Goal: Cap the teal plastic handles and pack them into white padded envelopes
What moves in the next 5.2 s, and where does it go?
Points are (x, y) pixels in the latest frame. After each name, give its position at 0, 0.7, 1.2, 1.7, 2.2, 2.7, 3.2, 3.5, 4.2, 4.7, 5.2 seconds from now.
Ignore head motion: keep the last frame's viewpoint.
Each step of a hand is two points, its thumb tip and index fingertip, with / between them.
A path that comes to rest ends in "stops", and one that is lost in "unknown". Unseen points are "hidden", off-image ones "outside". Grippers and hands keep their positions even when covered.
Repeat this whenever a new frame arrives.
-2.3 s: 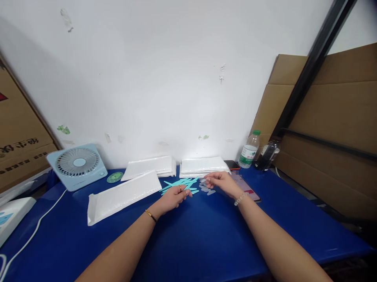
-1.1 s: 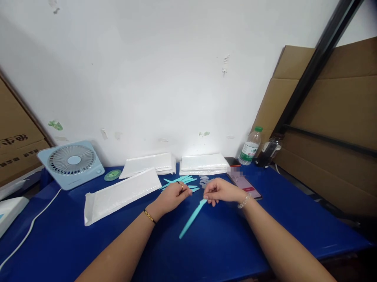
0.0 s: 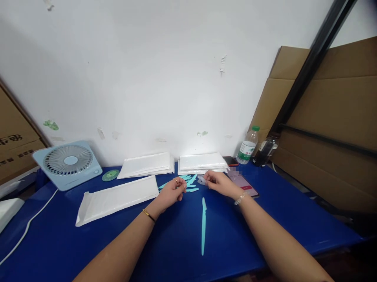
teal plastic handle: (191, 181) (192, 184) (193, 193) (190, 208) stops
clear plastic cap: (201, 179) (202, 178) (199, 191) (205, 206) (205, 206) (205, 206) hidden hidden hidden hidden hidden
clear plastic cap: hidden hidden hidden (200, 183) (200, 177) (197, 180) (200, 188) stops
left hand: (188, 184)/(185, 187) (188, 188)/(186, 189) (192, 194)/(189, 195) (184, 191)/(184, 190) (185, 185)/(185, 188) (186, 193)/(185, 191) (188, 195)/(184, 193) (186, 194)/(184, 197) (188, 192)/(186, 195) (184, 190)/(182, 193) (184, 190)/(182, 193)
right hand: (208, 184)/(205, 181) (205, 172)/(207, 175) (200, 183)/(202, 186) (204, 184)/(202, 185) (202, 177)/(201, 176) (201, 180)/(200, 179) (205, 188)/(204, 190) (204, 189)/(205, 192) (201, 192)/(202, 193) (205, 188)/(205, 190) (204, 187)/(205, 189)

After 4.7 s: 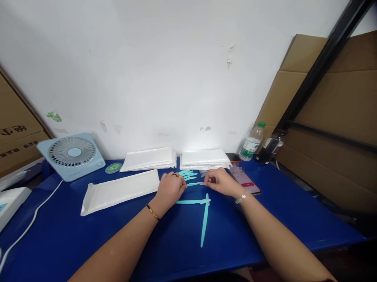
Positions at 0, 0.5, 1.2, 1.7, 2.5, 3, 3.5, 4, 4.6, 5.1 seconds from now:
teal plastic handle: (191, 184) (191, 185) (188, 198) stops
teal plastic handle: hidden hidden (182, 179) (187, 185) (188, 180) (195, 190) (194, 189) (194, 189) (194, 189) hidden
teal plastic handle: hidden hidden hidden hidden hidden hidden (180, 178) (184, 175) (192, 175) (191, 190)
clear plastic cap: hidden hidden (207, 180) (205, 183) (201, 178) (206, 189) (207, 187) (207, 187) hidden hidden
left hand: (186, 185)/(183, 187) (186, 185)/(184, 188) (177, 181)/(177, 178) (178, 184)/(177, 186) (178, 181)/(178, 184) (186, 189)/(184, 190) (177, 180)/(177, 176) (177, 178)/(177, 180) (183, 179)/(182, 181) (184, 185)/(183, 184)
right hand: (207, 183)/(207, 185) (206, 182)/(207, 185) (213, 181)/(206, 180) (208, 185)/(208, 185) (204, 178)/(201, 180) (205, 184)/(203, 183) (207, 177)/(205, 177) (206, 168)/(208, 171) (202, 170)/(203, 173) (217, 173)/(219, 174)

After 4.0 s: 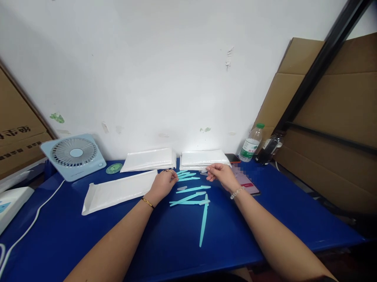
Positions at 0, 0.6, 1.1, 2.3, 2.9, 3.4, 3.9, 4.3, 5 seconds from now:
teal plastic handle: (184, 175) (192, 175) (191, 190) hidden hidden hidden hidden hidden hidden
teal plastic handle: hidden hidden hidden (192, 174) (191, 186) (191, 186) hidden hidden hidden
teal plastic handle: hidden hidden hidden hidden (185, 182) (188, 176) (191, 176) (191, 185) hidden
clear plastic cap: hidden hidden (216, 177) (203, 172) hidden hidden hidden hidden hidden
clear plastic cap: hidden hidden hidden hidden hidden hidden hidden (206, 170) (198, 177)
left hand: (177, 179)/(177, 180) (183, 179)/(182, 181) (183, 185)/(183, 185) (180, 178)/(179, 181) (179, 182)/(178, 183) (179, 179)/(178, 181) (181, 179)/(180, 181) (181, 182)/(181, 181) (174, 179)/(174, 181)
right hand: (206, 169)/(208, 171) (202, 170)/(203, 174) (217, 173)/(219, 175) (206, 169)/(207, 173) (207, 176)/(206, 177) (206, 170)/(207, 170) (202, 172)/(203, 176) (207, 171)/(206, 172) (205, 178)/(201, 178)

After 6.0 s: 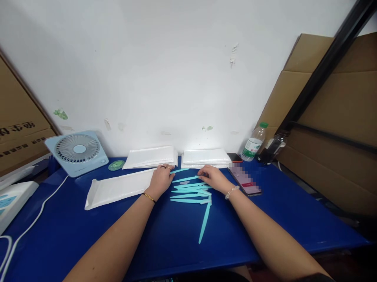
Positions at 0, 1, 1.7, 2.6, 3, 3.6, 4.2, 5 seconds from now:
teal plastic handle: (180, 171) (186, 169) (188, 170) (189, 177) hidden hidden hidden hidden
clear plastic cap: hidden (206, 165) (199, 165) (200, 176) hidden hidden hidden hidden
bunch of teal plastic handles: hidden hidden hidden hidden (201, 198) (201, 202) (205, 187) (194, 189)
left hand: (175, 174)/(176, 170) (179, 173)/(178, 175) (181, 174)/(180, 176) (191, 185)/(185, 171) (206, 221)/(199, 186) (197, 207)/(198, 201) (210, 189)/(206, 180) (201, 194)/(195, 176)
right hand: (199, 178)/(197, 178) (207, 165)/(206, 159) (201, 165)/(203, 164) (201, 175)/(201, 173) (213, 218)/(198, 187) (208, 207)/(203, 200) (191, 169)/(191, 179) (184, 202)/(178, 194)

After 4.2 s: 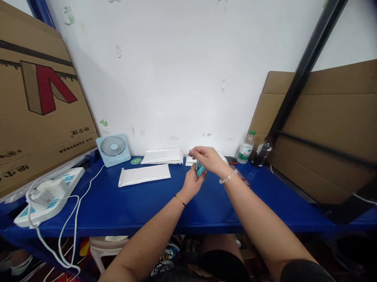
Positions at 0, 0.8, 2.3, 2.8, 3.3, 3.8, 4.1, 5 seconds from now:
white padded envelope: (144, 175) (144, 175) (174, 164) (183, 177) (191, 168) (192, 170) (189, 166) (198, 153)
bunch of teal plastic handles: (200, 168) (194, 174) hidden (210, 165) (244, 150) (210, 147) hidden hidden
left hand: (204, 172)/(202, 168) (198, 176)/(195, 166) (179, 168)/(177, 166) (189, 197)/(191, 161) (193, 176)/(194, 160) (197, 173)/(193, 158) (195, 173)/(186, 153) (169, 155)/(168, 150)
right hand: (191, 152)/(191, 160) (186, 181)/(182, 176) unknown

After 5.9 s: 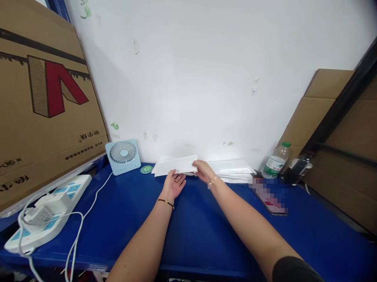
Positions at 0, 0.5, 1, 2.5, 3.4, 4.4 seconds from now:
white padded envelope: (175, 165) (199, 183) (202, 170) (157, 187) stops
left hand: (177, 170)/(179, 171) (178, 165)/(176, 162) (197, 152)/(194, 152) (188, 182)/(183, 174) (197, 179)/(196, 182) (198, 180)/(198, 181)
right hand: (192, 165)/(190, 165) (221, 192)/(216, 185) (214, 200)/(212, 178) (230, 197)/(225, 188) (231, 186)/(231, 186) (236, 185)/(236, 186)

